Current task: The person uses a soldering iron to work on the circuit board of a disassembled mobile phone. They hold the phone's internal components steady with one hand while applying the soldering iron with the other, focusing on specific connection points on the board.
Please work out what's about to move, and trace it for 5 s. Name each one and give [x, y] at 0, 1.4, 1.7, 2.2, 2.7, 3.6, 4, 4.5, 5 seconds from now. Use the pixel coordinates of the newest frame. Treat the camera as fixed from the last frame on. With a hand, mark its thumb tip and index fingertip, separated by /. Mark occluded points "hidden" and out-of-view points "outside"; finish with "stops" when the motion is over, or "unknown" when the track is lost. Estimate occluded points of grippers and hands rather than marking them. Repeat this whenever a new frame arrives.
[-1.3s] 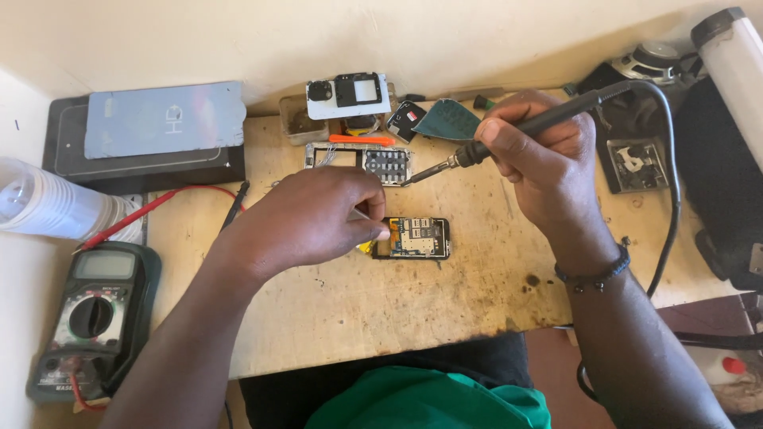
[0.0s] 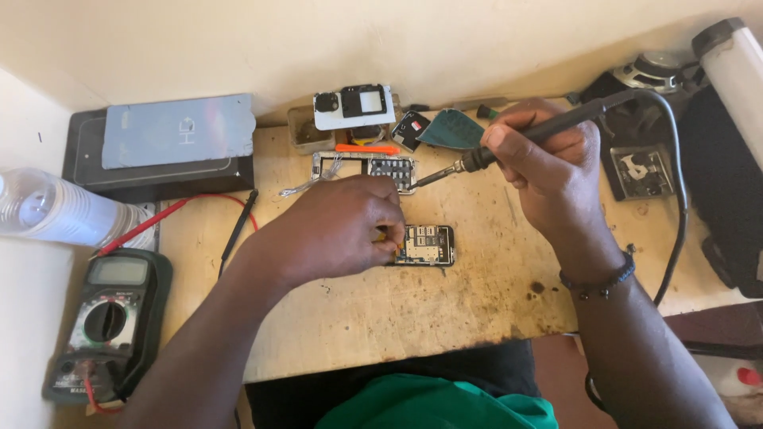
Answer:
black soldering iron: [522, 137] [518, 137] [518, 139] [512, 159] [513, 155] [521, 150] [516, 150] [514, 154] [501, 171]
left hand: [389, 246]/[388, 251] [382, 249]/[381, 257] [385, 246]/[384, 248] [386, 237]/[388, 244] [391, 235]/[393, 238] [393, 224]/[393, 230] stops
right hand: [495, 130]/[488, 139] [497, 125]/[493, 134] [495, 127]/[492, 139] [481, 155]/[483, 167] [487, 144]/[488, 158] [490, 142]/[491, 159] [489, 144]/[488, 157] [486, 144]/[487, 161] [468, 172]/[474, 180]

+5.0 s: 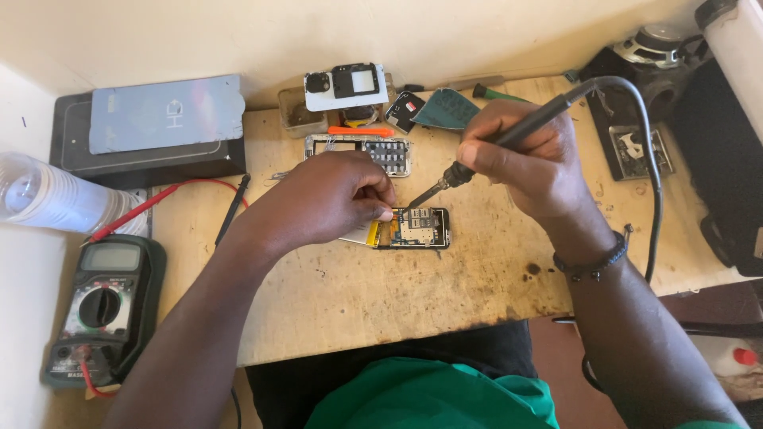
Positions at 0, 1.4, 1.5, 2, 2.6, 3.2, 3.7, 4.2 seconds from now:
black soldering iron: [496, 147] [497, 149] [497, 149] [498, 148] [494, 151] [490, 157] stops
right hand: [462, 148]/[469, 156] [459, 154]/[461, 158] [460, 151]/[462, 155] [458, 150]/[461, 155] [448, 158]/[451, 162] [453, 162]/[451, 165] [449, 164]/[450, 168] [446, 165]/[449, 178]

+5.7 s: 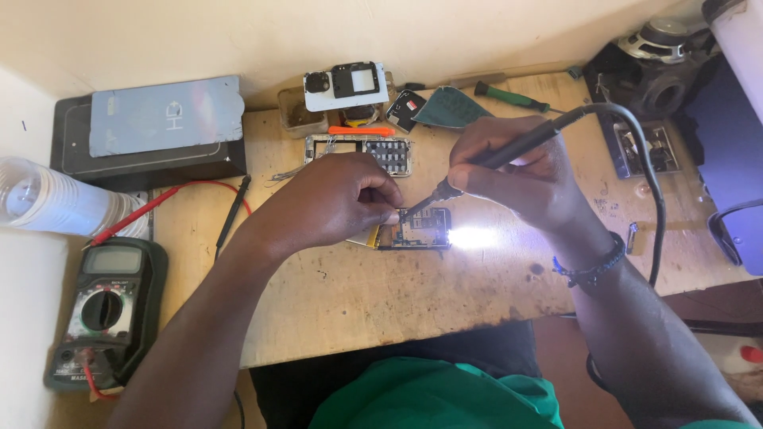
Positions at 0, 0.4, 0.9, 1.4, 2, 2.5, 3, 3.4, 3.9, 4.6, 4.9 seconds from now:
black soldering iron: [489, 163] [487, 166] [488, 169] [488, 169] [488, 169] [491, 167] [549, 106] [558, 95] [615, 71] [621, 62] [613, 64]
left hand: [388, 215]/[400, 206] [391, 215]/[399, 209] [390, 216]/[398, 209] [390, 215]/[400, 208] [390, 215]/[400, 208] [390, 216]/[398, 211] [391, 210]/[401, 213] [394, 211]/[401, 213] [399, 202]/[402, 207] [391, 160]/[398, 154] [394, 186]/[399, 189]
right hand: [445, 173]/[451, 180] [445, 177]/[445, 179] [446, 180]/[447, 185] [446, 179]/[449, 186] [445, 178]/[443, 183] [448, 179]/[449, 184] [547, 81]/[548, 105] [557, 66]/[546, 93] [621, 45]/[600, 63] [631, 35]/[628, 66] [616, 45]/[613, 73]

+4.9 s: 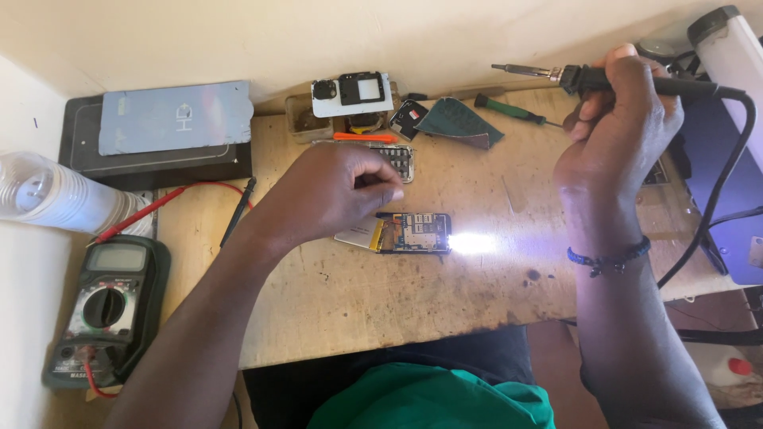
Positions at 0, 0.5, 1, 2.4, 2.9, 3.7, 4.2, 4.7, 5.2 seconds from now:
black soldering iron: [608, 80] [609, 82] [609, 81] [604, 83] [603, 82] [604, 82] [603, 82] [605, 82] [693, 119]
left hand: [400, 189]/[403, 193] [393, 222]/[402, 216] [403, 269]/[420, 207] [411, 257]/[415, 226] [405, 258]/[421, 222] [409, 255]/[450, 212] [410, 253]/[423, 239] [404, 254]/[425, 246] [407, 249]/[439, 233]
right hand: [610, 62]/[608, 88] [611, 64]/[610, 88] [614, 62]/[615, 92] [607, 66]/[603, 87] [605, 66]/[602, 87] [609, 64]/[602, 85] [610, 63]/[603, 85] [612, 66]/[602, 83] [703, 101]/[691, 115]

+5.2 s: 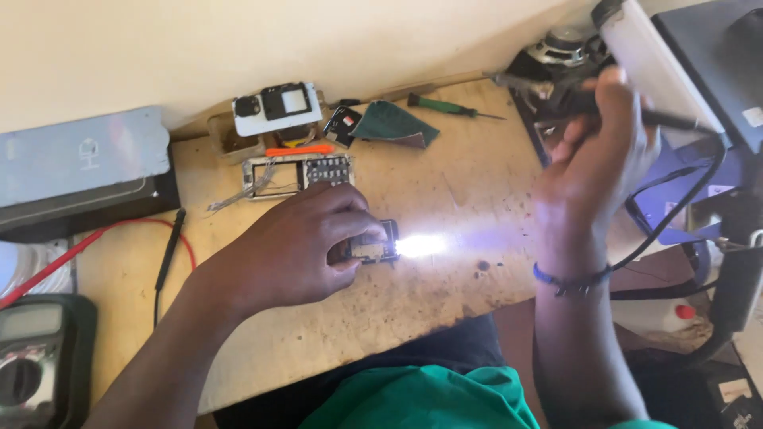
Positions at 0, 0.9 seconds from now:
black soldering iron: [596, 102] [653, 135]
left hand: [351, 262]/[381, 240] [526, 143]/[524, 133]
right hand: [602, 85]/[593, 99] [683, 121]/[652, 125]

